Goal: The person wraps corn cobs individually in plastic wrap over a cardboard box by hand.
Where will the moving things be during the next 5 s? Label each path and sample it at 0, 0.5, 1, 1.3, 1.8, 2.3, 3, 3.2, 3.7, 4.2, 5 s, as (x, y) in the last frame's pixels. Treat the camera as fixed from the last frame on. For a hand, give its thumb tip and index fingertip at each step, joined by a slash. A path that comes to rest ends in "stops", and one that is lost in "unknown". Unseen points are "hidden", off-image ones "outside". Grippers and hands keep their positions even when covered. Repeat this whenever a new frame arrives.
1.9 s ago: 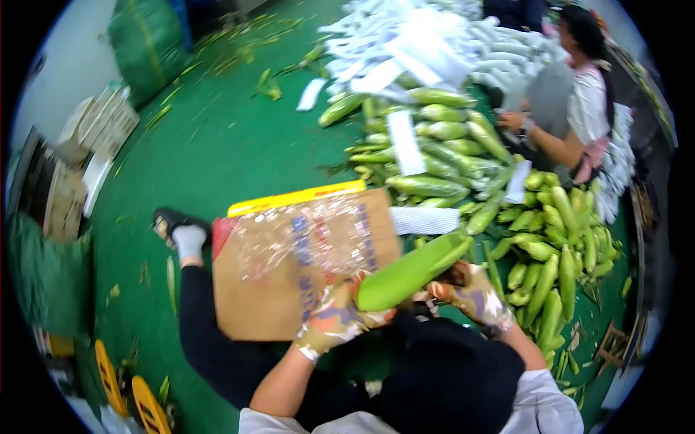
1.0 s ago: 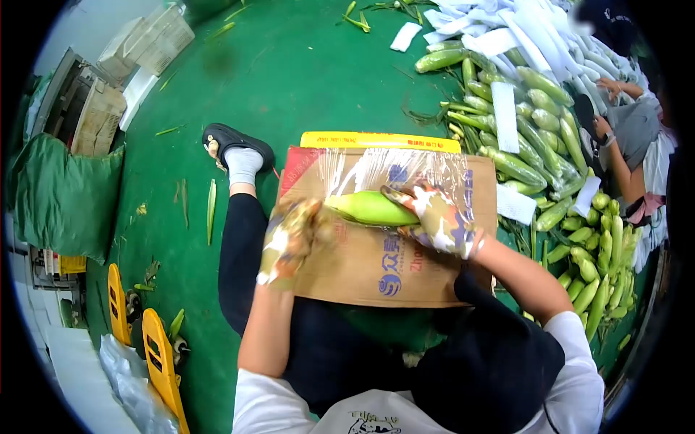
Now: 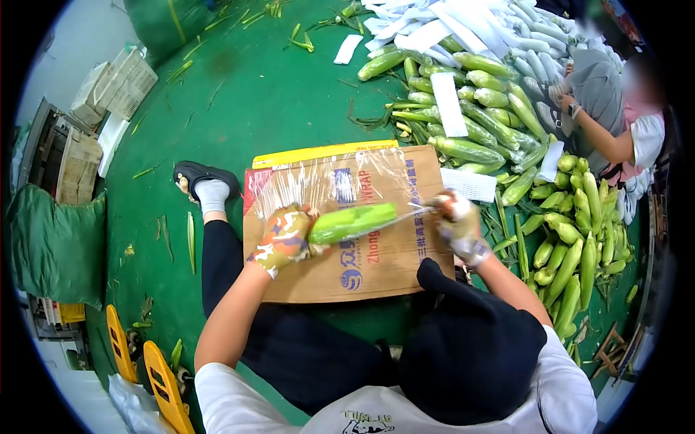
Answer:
green corn cob: (350, 224) (359, 222) (381, 277) (387, 351) (488, 268) (521, 157) (481, 63) stops
green corn cob: hidden hidden hidden hidden (603, 302) (588, 255) (586, 234) (529, 209) (418, 122) (316, 203) (372, 229)
yellow roll of plastic wrap: (325, 152) (325, 152) (333, 149) (341, 149) (341, 149) (341, 149) (341, 149) (341, 149) (341, 149) (341, 149) (336, 152)
left hand: (330, 249)/(316, 224) (352, 242)/(331, 211) (386, 255)/(393, 274) (376, 350)/(377, 353) (510, 284)/(515, 254) (527, 138)/(521, 137) (474, 244)/(472, 227) (407, 243)/(438, 250) (284, 248)/(260, 236) (261, 239)/(266, 242) (348, 252)/(339, 227)
right hand: (437, 216)/(432, 206) (378, 214)/(378, 185) (356, 235)/(344, 213) (390, 270)/(380, 250) (523, 241)/(504, 224) (562, 279)/(577, 272) (535, 261)/(553, 235) (442, 255)/(446, 203) (418, 171)/(431, 140) (354, 218)/(340, 188) (425, 195)/(425, 186)

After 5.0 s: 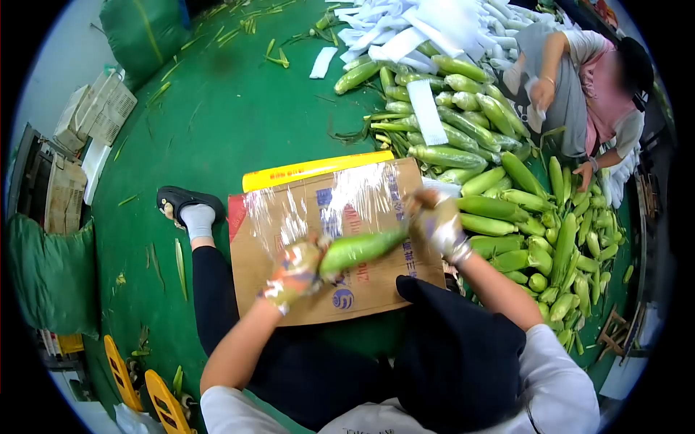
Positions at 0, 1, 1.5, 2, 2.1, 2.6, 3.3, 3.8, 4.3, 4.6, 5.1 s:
green corn cob: (358, 251) (369, 311) (446, 296) (506, 180) (498, 154) (522, 84) hidden hidden hidden hidden hidden
green corn cob: hidden hidden hidden hidden hidden (524, 157) (345, 262) (280, 278) (301, 175) (312, 220) (333, 210)
left hand: (336, 272)/(325, 247) (317, 252)/(305, 231) (435, 247)/(420, 227) (485, 191)/(483, 189) (495, 151)/(484, 152) (454, 163)/(449, 158) (345, 283)/(335, 264) (265, 281)/(293, 259) (273, 251)/(253, 242) (263, 254)/(259, 250) (308, 231)/(298, 207)
right hand: (409, 209)/(408, 199) (338, 266)/(328, 236) (444, 250)/(439, 255) (479, 227)/(472, 225) (504, 207)/(509, 199) (525, 185)/(532, 163) (367, 289)/(369, 272) (237, 133)/(230, 133) (340, 201)/(327, 161) (346, 232)/(327, 202) (393, 210)/(396, 197)

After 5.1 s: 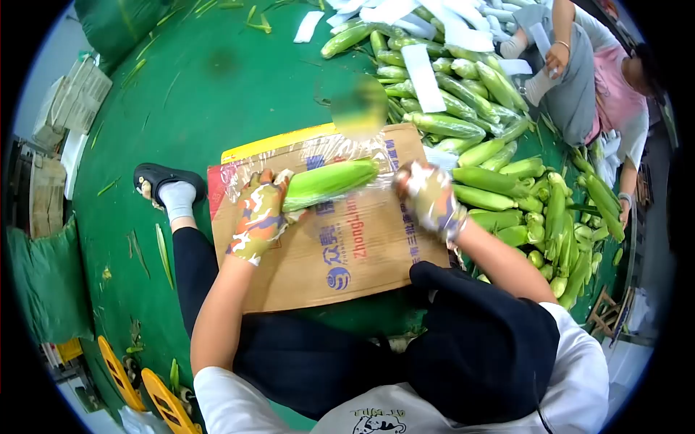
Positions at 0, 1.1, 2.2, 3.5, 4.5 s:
green corn cob: (326, 183) (360, 287) (442, 233) hidden hidden
green corn cob: hidden hidden hidden (243, 230) (263, 165)
yellow roll of plastic wrap: (299, 138) (283, 140) (296, 135) stops
left hand: (298, 208)/(286, 181) (344, 283)/(346, 285) (427, 228)/(448, 200) (286, 245)/(281, 225) (264, 240)/(236, 238)
right hand: (395, 182)/(397, 167) (328, 247)/(311, 221) (465, 275)/(456, 246) (304, 250)/(311, 233) (325, 173)/(314, 137)

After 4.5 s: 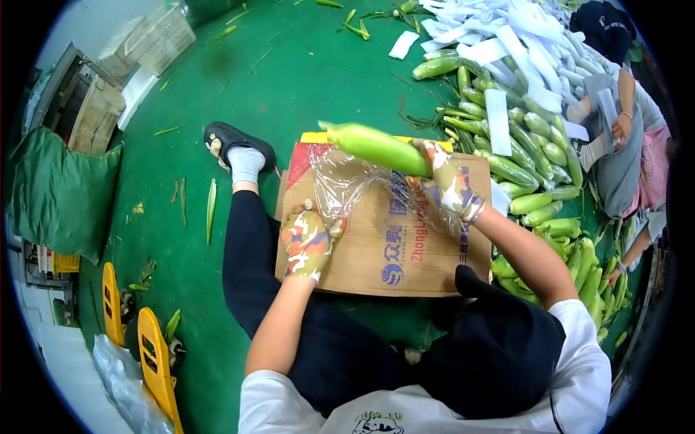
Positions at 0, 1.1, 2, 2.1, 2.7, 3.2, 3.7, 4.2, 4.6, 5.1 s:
green corn cob: (380, 150) (408, 233) (414, 221) (403, 284) (472, 256) (536, 122) (560, 120) stops
green corn cob: hidden hidden hidden hidden hidden (524, 204) (508, 191) (373, 188) (400, 192) (408, 274)
yellow roll of plastic wrap: (376, 140) (385, 142) (403, 139) (399, 139) (380, 142) (380, 142) (380, 142) (380, 142) (380, 142) (366, 137)
left hand: (337, 219)/(310, 210) (397, 223)/(386, 221) (409, 236)/(398, 200) (412, 274)/(407, 275) (525, 268)/(523, 237) (557, 137)/(548, 121) (325, 227)/(288, 199) (301, 195)/(308, 196) (383, 216)/(377, 173) (403, 287)/(393, 252)
right hand: (413, 176)/(413, 143) (478, 196)/(476, 188) (400, 193)/(391, 189) (404, 227)/(398, 200) (527, 230)/(523, 230) (530, 201)/(531, 194) (504, 217)/(511, 188) (390, 205)/(382, 172) (444, 228)/(451, 204) (426, 274)/(425, 250)

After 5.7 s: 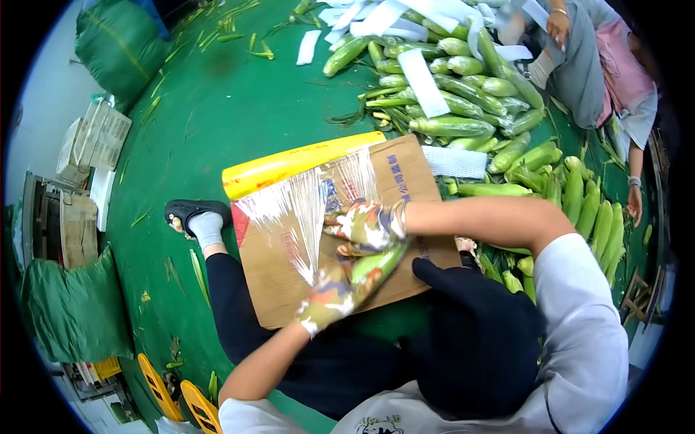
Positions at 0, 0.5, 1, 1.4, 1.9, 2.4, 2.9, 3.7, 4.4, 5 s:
green corn cob: (375, 271) (400, 368) (465, 256) (505, 161) (526, 59) hidden hidden hidden hidden hidden
green corn cob: hidden hidden (553, 216) (553, 216) (551, 219) (398, 163) (310, 228) (368, 282) (364, 248) (422, 285)
left hand: (367, 281)/(351, 272) (400, 356)/(408, 357) (470, 262)/(445, 230) (497, 137)/(490, 140) (484, 65)/(476, 65) (304, 266)/(263, 252) (238, 259)/(246, 259) (364, 298)/(343, 271) (366, 269)/(339, 258) (444, 298)/(430, 282)
right hand: (341, 248)/(329, 231) (360, 260)/(343, 235) (468, 224)/(456, 221) (543, 191)/(528, 182) (551, 220)/(546, 215) (417, 205)/(410, 148) (330, 240)/(309, 209) (391, 259)/(382, 239) (331, 237)/(322, 231) (467, 234)/(464, 242)

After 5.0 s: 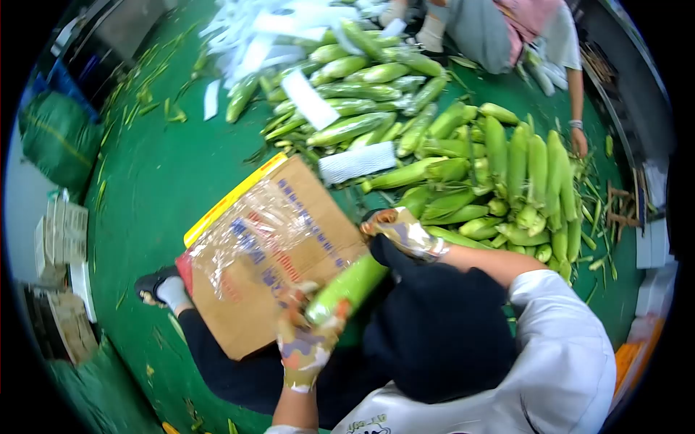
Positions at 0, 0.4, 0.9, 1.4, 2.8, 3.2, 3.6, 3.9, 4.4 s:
green corn cob: (347, 289) (364, 132) (371, 53) stops
green corn cob: hidden hidden (444, 176) (272, 206) (250, 247) (279, 275) (263, 250) (275, 265) (346, 327)
left hand: (332, 300)/(318, 288) (375, 155)/(370, 143) (385, 116)/(384, 115) (283, 238)/(286, 218) (251, 270)/(220, 244) (279, 306)/(255, 290) (261, 275)/(229, 254) (275, 277)/(264, 259) (337, 350)/(340, 336)
right hand: (367, 229)/(369, 237) (422, 180)/(415, 183) (440, 162)/(448, 169) (294, 234)/(288, 203) (288, 257)/(275, 222) (293, 225)/(292, 223) (249, 234)/(241, 222) (247, 270)/(242, 261) (333, 290)/(332, 289)

